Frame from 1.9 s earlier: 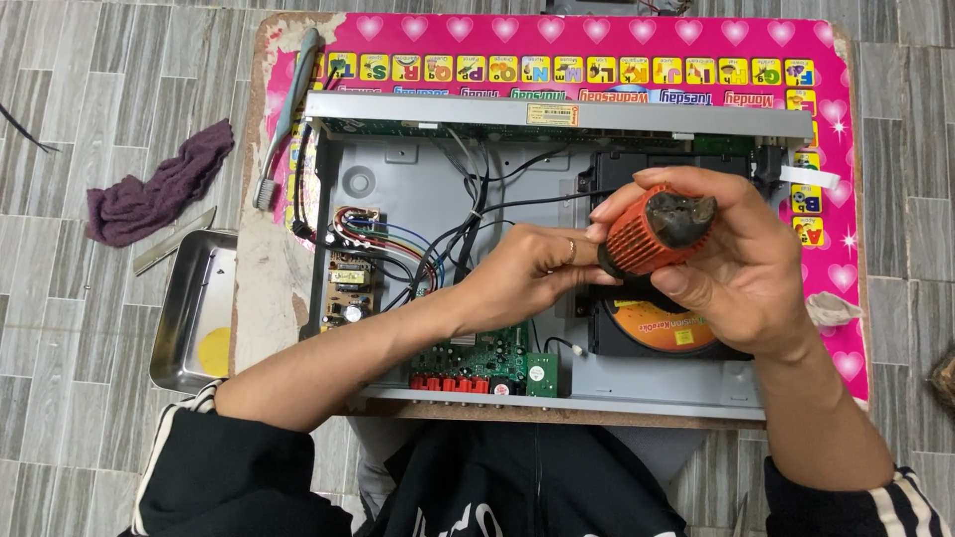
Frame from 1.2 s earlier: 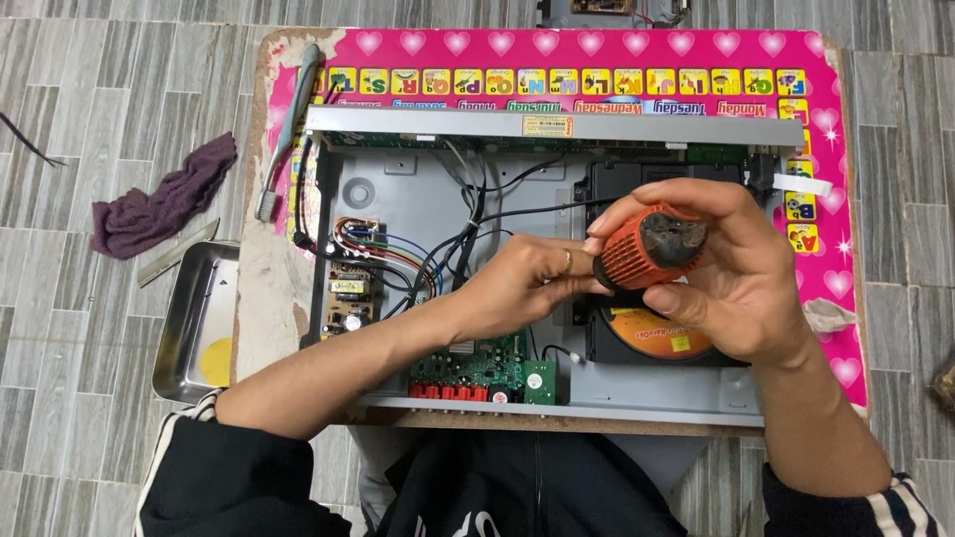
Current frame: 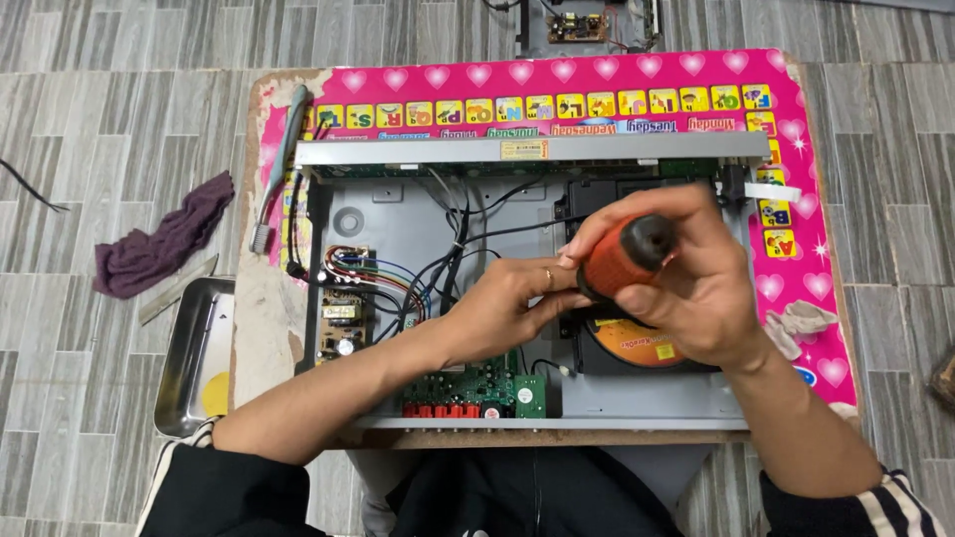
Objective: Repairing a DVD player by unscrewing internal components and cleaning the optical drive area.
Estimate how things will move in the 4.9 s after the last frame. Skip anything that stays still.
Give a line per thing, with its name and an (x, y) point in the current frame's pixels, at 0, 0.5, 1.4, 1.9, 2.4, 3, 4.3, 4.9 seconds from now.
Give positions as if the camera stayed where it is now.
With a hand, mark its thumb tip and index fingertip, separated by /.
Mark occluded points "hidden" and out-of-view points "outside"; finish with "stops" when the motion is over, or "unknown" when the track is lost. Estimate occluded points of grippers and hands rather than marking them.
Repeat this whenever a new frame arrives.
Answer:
orange-handled screwdriver: (621, 260) (624, 264) (625, 266) (653, 255) (878, 303) (823, 344) (616, 294) (622, 299)
left hand: (576, 304)/(587, 294) (574, 306)/(588, 289) (571, 306)/(591, 296) (581, 292)/(594, 282) (561, 306)/(590, 296) (427, 371)/(446, 357) (532, 322)/(568, 314) (541, 321)/(566, 315)
right hand: (617, 303)/(623, 214) (631, 305)/(623, 223) (645, 308)/(603, 206) (608, 302)/(615, 217) (929, 303)/(885, 271) (854, 412)/(851, 299) (587, 320)/(598, 262) (589, 326)/(615, 268)

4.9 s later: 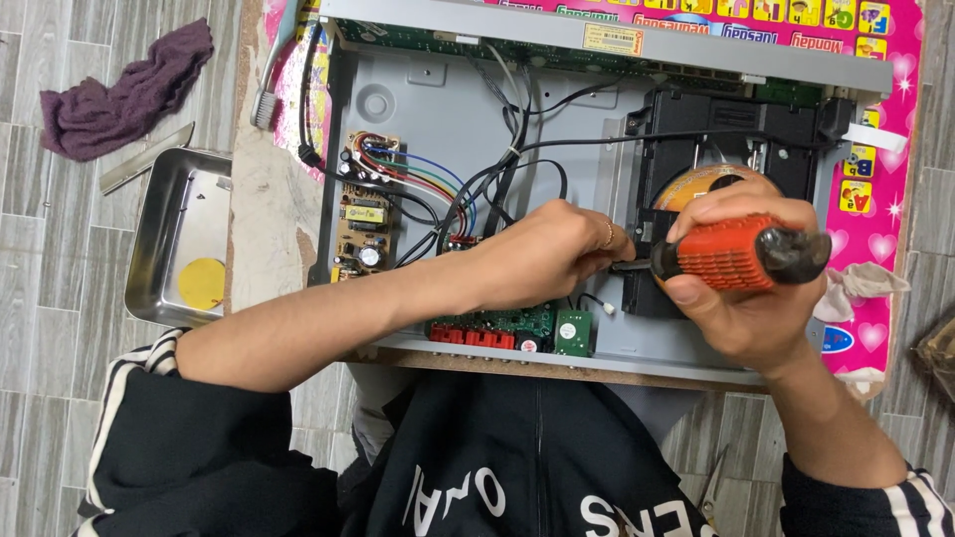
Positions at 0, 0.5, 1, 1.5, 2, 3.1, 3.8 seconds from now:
orange-handled screwdriver: (716, 255) (706, 260) (729, 267) (740, 300) (767, 305) (725, 269) (732, 253)
left hand: (589, 262)/(619, 260) (639, 294)/(676, 209) (619, 281)/(665, 243) (674, 306)/(680, 278) (656, 320)/(660, 299) (594, 277)/(607, 268) (601, 277)/(616, 266)
right hand: (664, 280)/(717, 216) (648, 297)/(685, 223) (741, 326)/(734, 236) (734, 318)/(708, 301) (774, 360)/(738, 313) (655, 311)/(755, 243) (660, 313)/(705, 232)

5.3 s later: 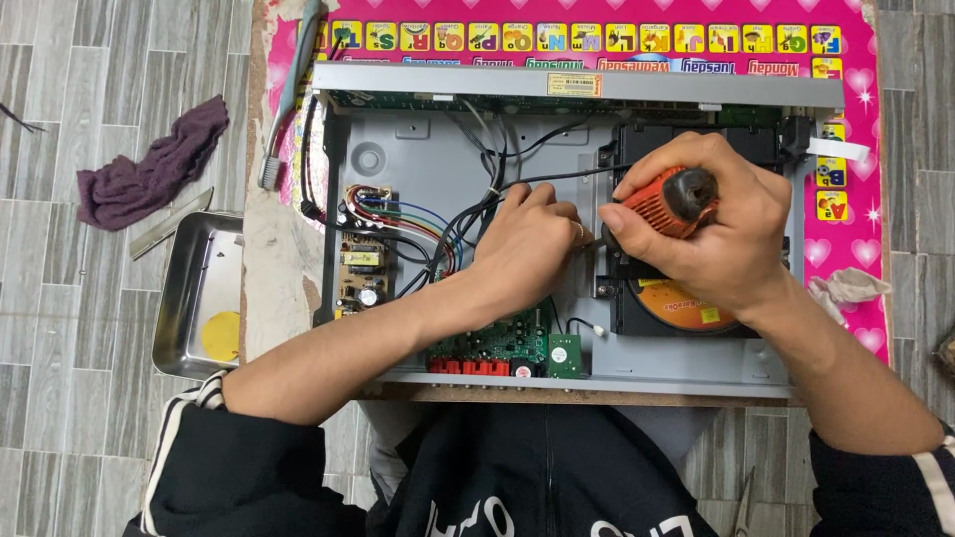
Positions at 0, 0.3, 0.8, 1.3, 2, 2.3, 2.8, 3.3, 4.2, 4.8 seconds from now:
orange-handled screwdriver: (661, 207) (665, 204) (650, 225) (656, 209) (653, 229) (647, 229) (648, 225) (651, 223) (642, 220) (638, 214)
left hand: (560, 249)/(578, 247) (558, 250)/(570, 250) (567, 249)/(583, 245) (601, 261)/(616, 242) (601, 251)/(594, 254) (585, 256)/(593, 254) (577, 262)/(583, 259) (585, 257)/(587, 256) (576, 258)/(584, 257) (576, 261)/(593, 251)
right hand: (607, 211)/(642, 177) (609, 207)/(645, 176) (603, 241)/(620, 206) (600, 222)/(655, 184) (605, 235)/(691, 175) (623, 252)/(625, 205) (645, 242)/(691, 186) (629, 230)/(691, 178) (643, 260)/(661, 172) (630, 253)/(646, 154)

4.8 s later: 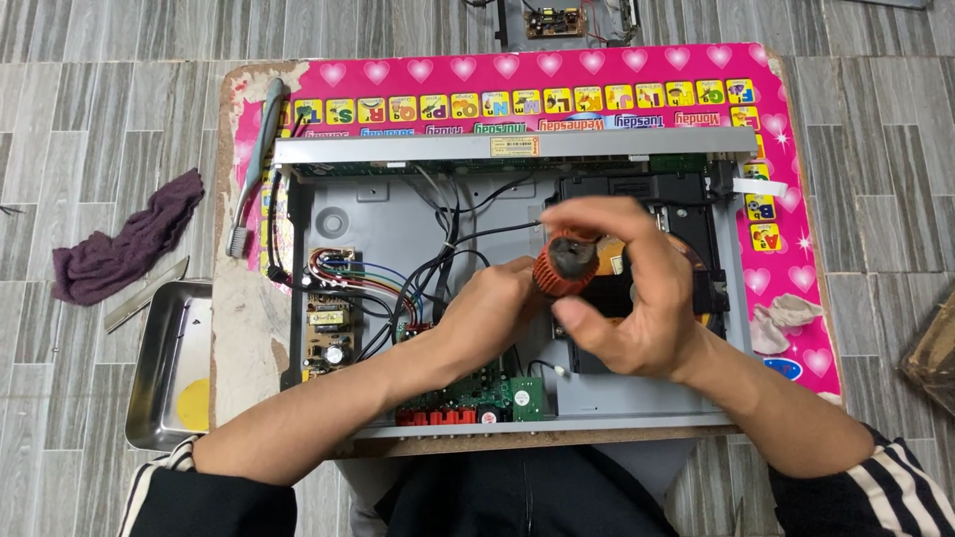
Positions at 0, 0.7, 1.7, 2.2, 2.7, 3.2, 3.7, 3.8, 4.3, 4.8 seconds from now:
orange-handled screwdriver: (564, 265) (570, 246) (573, 189) (579, 193) (575, 198) (578, 192) (577, 190) (568, 194) (579, 188) (577, 184)
left hand: (532, 305)/(547, 294) (530, 291)/(546, 280) (503, 250)/(519, 223) (502, 256)/(518, 224) (507, 255)/(534, 221) (501, 261)/(536, 217) (505, 257)/(535, 216) stops
right hand: (562, 300)/(564, 214) (535, 271)/(556, 199) (534, 202)/(569, 142) (539, 205)/(571, 149) (533, 210)/(564, 158) (539, 206)/(570, 155) (538, 203)/(568, 153) (532, 210)/(559, 156) (538, 205)/(569, 152) (537, 205)/(568, 150)

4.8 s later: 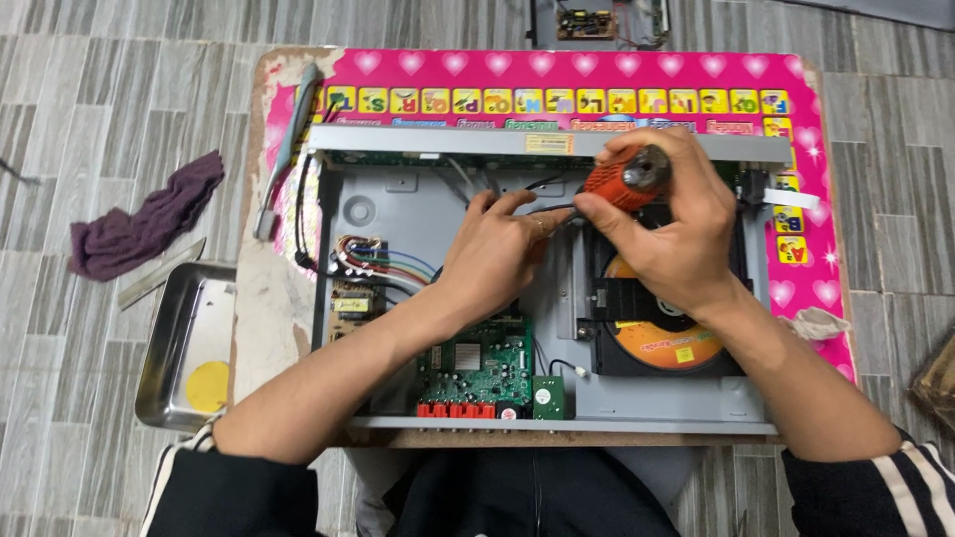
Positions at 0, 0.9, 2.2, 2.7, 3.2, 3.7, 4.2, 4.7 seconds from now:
left hand: (532, 250)/(563, 212) (540, 247)/(554, 221) (583, 226)/(585, 124) (584, 228)/(612, 163) (587, 222)/(604, 150) (578, 224)/(601, 179) stops
right hand: (575, 200)/(614, 145) (585, 191)/(629, 127) (591, 214)/(604, 143) (596, 223)/(629, 131) (609, 202)/(628, 106) (586, 216)/(643, 115) (587, 215)/(650, 124) (587, 212)/(651, 120)

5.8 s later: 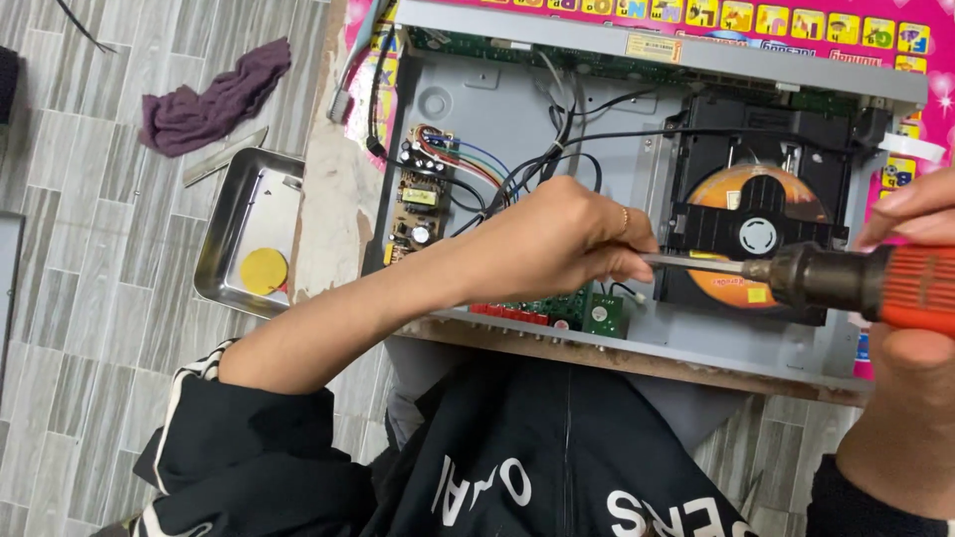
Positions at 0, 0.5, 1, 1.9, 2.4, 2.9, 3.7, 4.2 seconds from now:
orange-handled screwdriver: (851, 280) hidden hidden (913, 269) (886, 277) (882, 261) outside (943, 129)
small crumpled white cloth: (884, 290) (884, 290) (884, 290) (884, 290) (884, 290) (884, 290) (908, 272) (847, 180)
left hand: (639, 275)/(638, 257) (608, 272)/(606, 269) (592, 271)/(606, 271) (487, 301)/(504, 277) (284, 236)/(287, 223) (365, 341)/(305, 208) (274, 108)/(258, 80) (366, 128)/(377, 113)

